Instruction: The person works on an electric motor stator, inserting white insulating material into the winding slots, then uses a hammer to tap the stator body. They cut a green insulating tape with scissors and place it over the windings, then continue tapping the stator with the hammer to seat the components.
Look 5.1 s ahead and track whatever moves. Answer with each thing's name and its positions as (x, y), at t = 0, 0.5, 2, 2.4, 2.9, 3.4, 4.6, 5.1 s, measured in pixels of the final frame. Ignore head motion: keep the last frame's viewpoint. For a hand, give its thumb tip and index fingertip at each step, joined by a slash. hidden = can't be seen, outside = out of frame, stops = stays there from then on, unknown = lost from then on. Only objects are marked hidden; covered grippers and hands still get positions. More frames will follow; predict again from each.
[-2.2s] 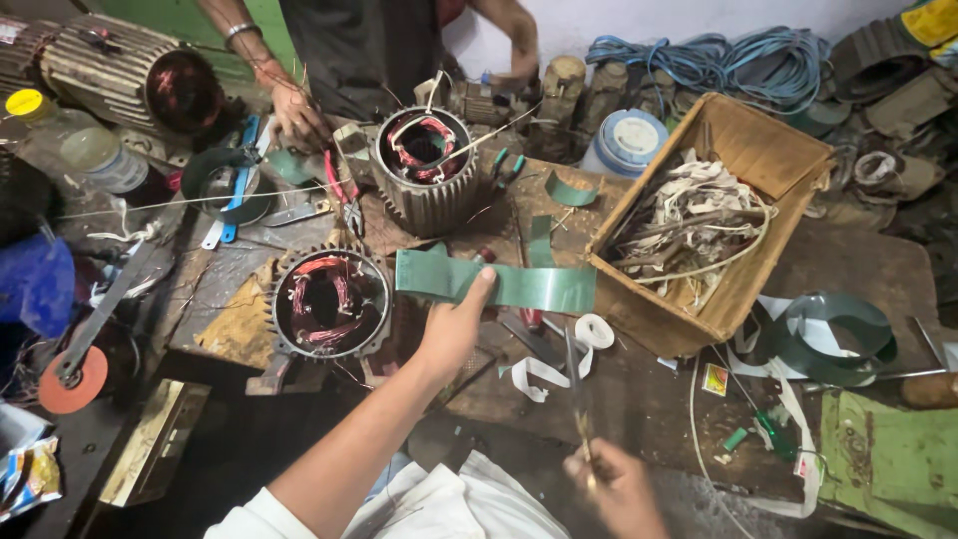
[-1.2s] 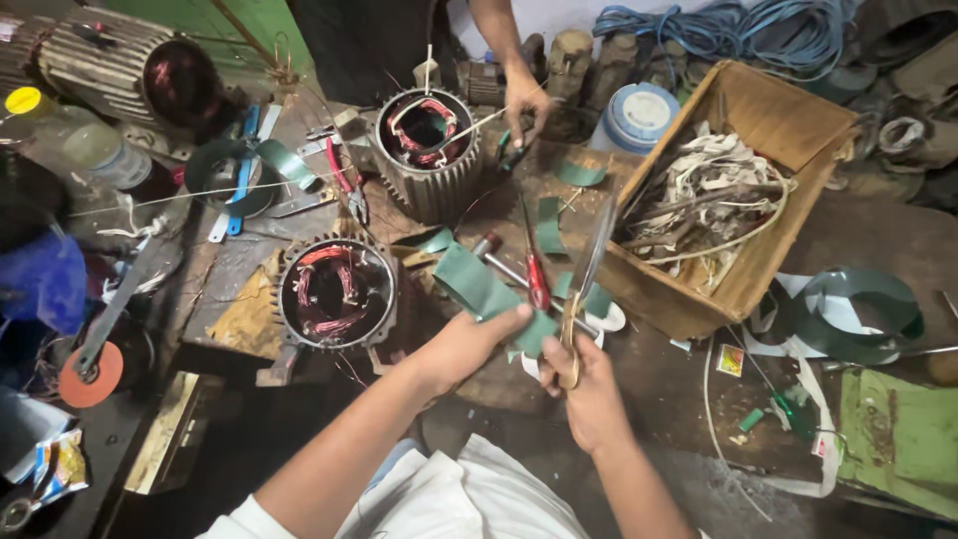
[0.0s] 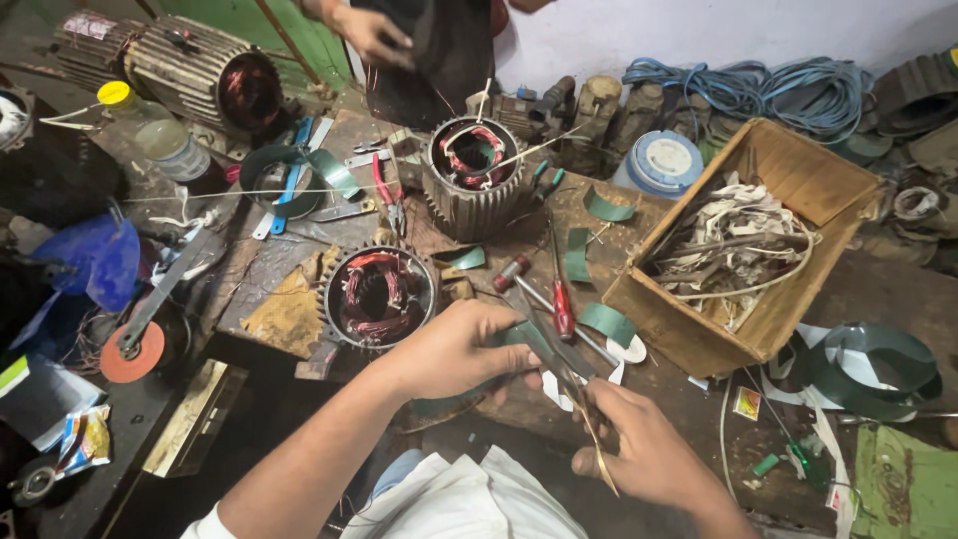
brass-handled scissors: (575, 392) (578, 394) (655, 312) (596, 330) (590, 342) (583, 352) (571, 380) (567, 385)
green insulating strip: (516, 341) (513, 344) (570, 396) (545, 312) (538, 316) (525, 293) (557, 309) (555, 314)
left hand: (535, 358)/(543, 366) (546, 364)/(540, 373) (557, 410)/(572, 376) (538, 294)/(556, 285) (528, 292)/(549, 289) (511, 269)/(518, 271) (542, 284)/(536, 278) (543, 294)/(547, 290)
right hand: (568, 469)/(581, 410) (574, 452)/(603, 447) (610, 346)/(617, 329) (558, 378)/(564, 360) (543, 391)/(554, 376) (541, 403)/(549, 389) (558, 431)/(550, 426) (550, 413)/(545, 412)

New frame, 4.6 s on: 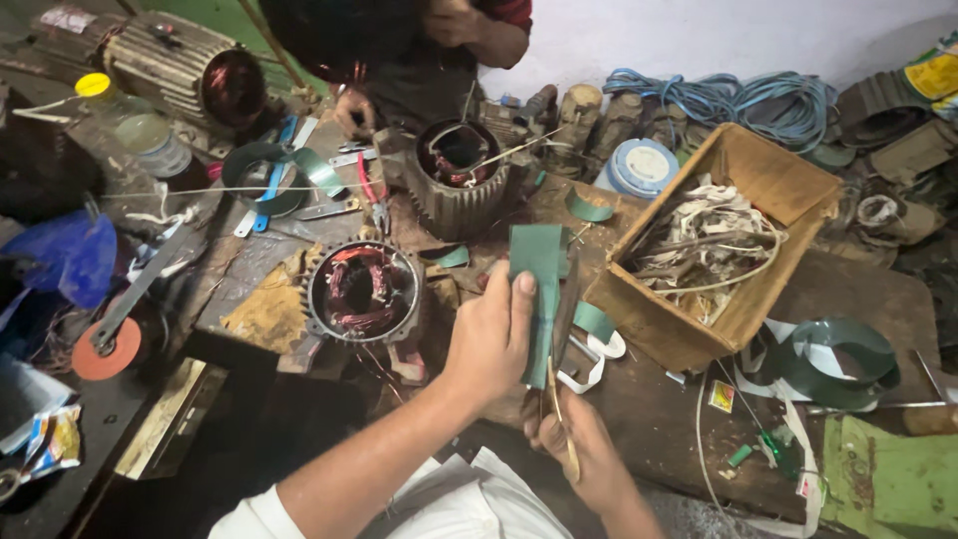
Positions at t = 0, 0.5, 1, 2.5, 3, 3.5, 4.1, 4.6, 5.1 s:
brass-handled scissors: (552, 371) (548, 377) (556, 351) (583, 400) (599, 364) (550, 386) (547, 388) (566, 393) (581, 361)
green insulating strip: (539, 299) (537, 305) (535, 329) (526, 362) (556, 368) (514, 369) (508, 380) (482, 379) (528, 382)
left hand: (524, 275)/(518, 271) (525, 284)/(530, 283) (526, 302)/(532, 299) (534, 335)/(535, 340) (533, 375)/(546, 340) (518, 318)/(519, 316) (520, 331)/(526, 332) (520, 332)/(524, 337) (524, 389)/(522, 356)
right hand: (539, 420)/(532, 417) (533, 404)/(528, 404) (554, 391)/(537, 395) (571, 439)/(575, 446) (563, 412)/(564, 411) (527, 431)/(537, 428) (523, 432)/(542, 408) (550, 432)/(578, 440) (576, 387)/(592, 377)

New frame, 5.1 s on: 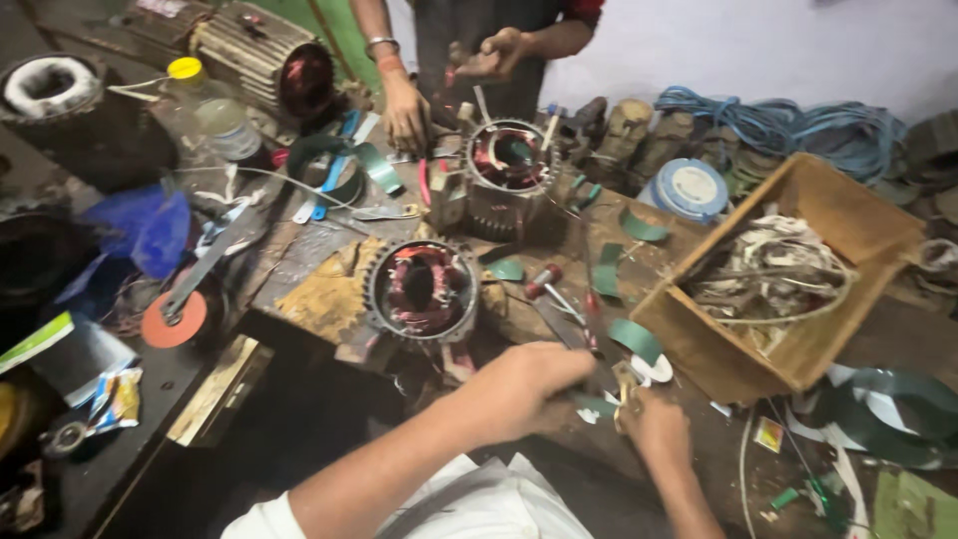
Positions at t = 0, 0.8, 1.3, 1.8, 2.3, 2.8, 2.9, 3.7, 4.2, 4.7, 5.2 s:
brass-handled scissors: (621, 382) (605, 366) stops
green insulating strip: (591, 401) (459, 304) (445, 318) (431, 332) (441, 333) (439, 337) (438, 337) hidden hidden hidden hidden
green insulating strip: hidden (348, 299) (382, 328) (376, 343) (383, 315) (405, 323) (402, 317) (381, 326) (394, 339) (384, 339) (382, 330)
left hand: (587, 408)/(587, 374) (374, 285)/(361, 254) (380, 321)/(396, 300) (373, 337)/(390, 317) (378, 303)/(403, 288) (405, 328)/(418, 305) (402, 325)/(417, 305) (369, 320)/(394, 299) (385, 331)/(403, 314) (376, 332)/(396, 310) (381, 327)/(394, 308)
right hand: (615, 407)/(632, 399) (489, 318)/(481, 300) (452, 348)/(437, 312) (456, 345)/(441, 320) (477, 341)/(457, 326) (472, 343)/(452, 324) (471, 346)/(448, 324) (433, 343)/(427, 309) (458, 355)/(449, 323) (471, 340)/(453, 317) (467, 326)/(455, 316)

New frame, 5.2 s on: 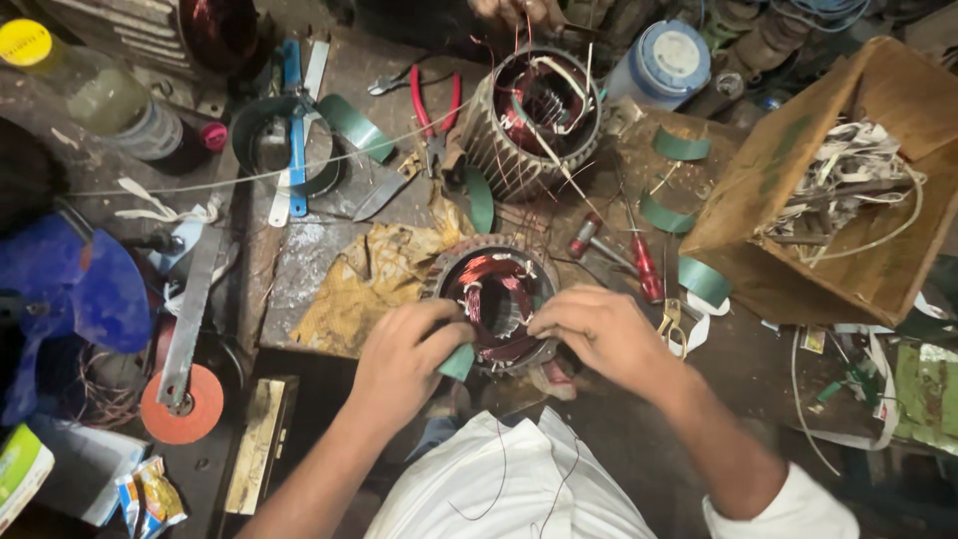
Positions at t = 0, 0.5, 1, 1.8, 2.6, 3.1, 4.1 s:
green insulating strip: (458, 361) (454, 341) (455, 341) (557, 381) (557, 286) (543, 298) hidden
left hand: (452, 354)/(467, 333) (470, 343)/(453, 320) (471, 345)/(462, 321) (510, 358)/(503, 270) (455, 311)/(439, 268) (465, 293)/(475, 265) (441, 285)/(435, 279)
right hand: (553, 331)/(537, 324) (537, 324)/(540, 306) (538, 326)/(536, 303) (570, 347)/(565, 324) (576, 273)/(575, 258) (549, 275)/(538, 261) (494, 271)/(476, 258)

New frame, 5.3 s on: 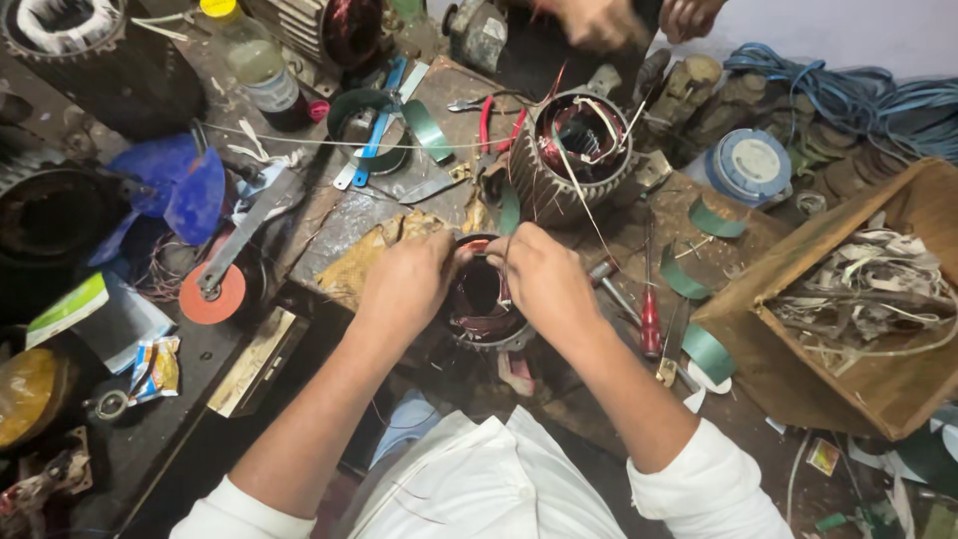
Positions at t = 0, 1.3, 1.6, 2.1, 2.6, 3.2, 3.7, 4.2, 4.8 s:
left hand: (468, 255)/(442, 257) (470, 261)/(441, 263) (466, 260)/(443, 266) (457, 258)/(437, 273) (465, 255)/(446, 258) (475, 259)/(442, 269) (450, 293)/(444, 272) (457, 297)/(447, 281) (479, 256)/(473, 255)
right hand: (493, 259)/(492, 252) (503, 266)/(505, 261) (506, 268)/(500, 257) (492, 258)/(486, 249) (500, 260)/(489, 248) (507, 261)/(509, 247) (536, 273)/(544, 269) (544, 272)/(553, 270) (541, 265)/(549, 282)

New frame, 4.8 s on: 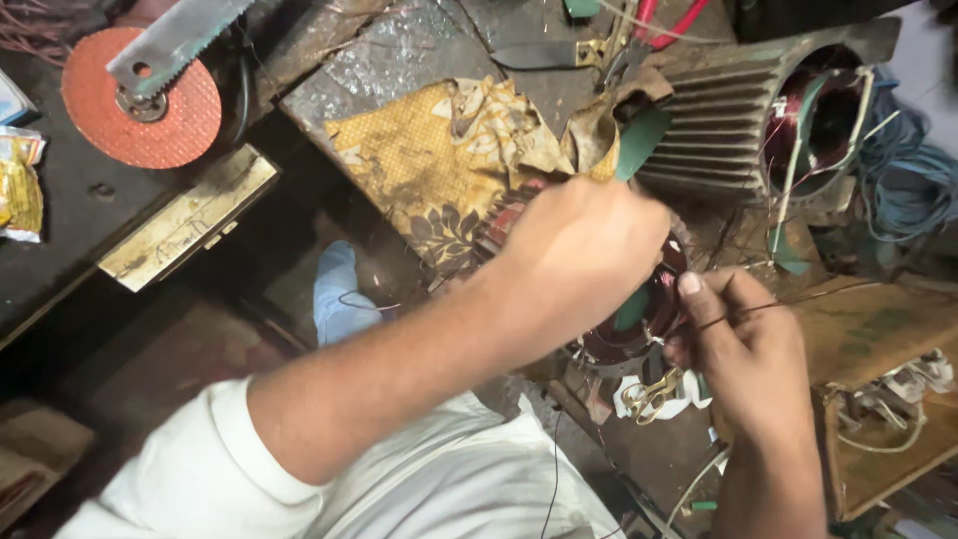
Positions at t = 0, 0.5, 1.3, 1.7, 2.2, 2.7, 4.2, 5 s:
small red-headed hammer: (680, 272) (680, 272) (680, 272) (680, 272) (680, 272) (693, 283) (604, 375) (661, 298)
left hand: (641, 249)/(630, 241) (669, 274)/(670, 269) (578, 286)/(637, 248) (550, 291)/(630, 241) (672, 372)/(725, 315) (480, 336)/(545, 261) (581, 298)/(597, 213) (565, 296)/(593, 227)
right hand: (686, 278)/(678, 298) (691, 283)/(682, 308) (671, 313)/(684, 290) (642, 371)/(654, 348) (659, 346)/(677, 329) (704, 304)/(726, 288) (649, 442)/(630, 379) (671, 401)/(681, 352)

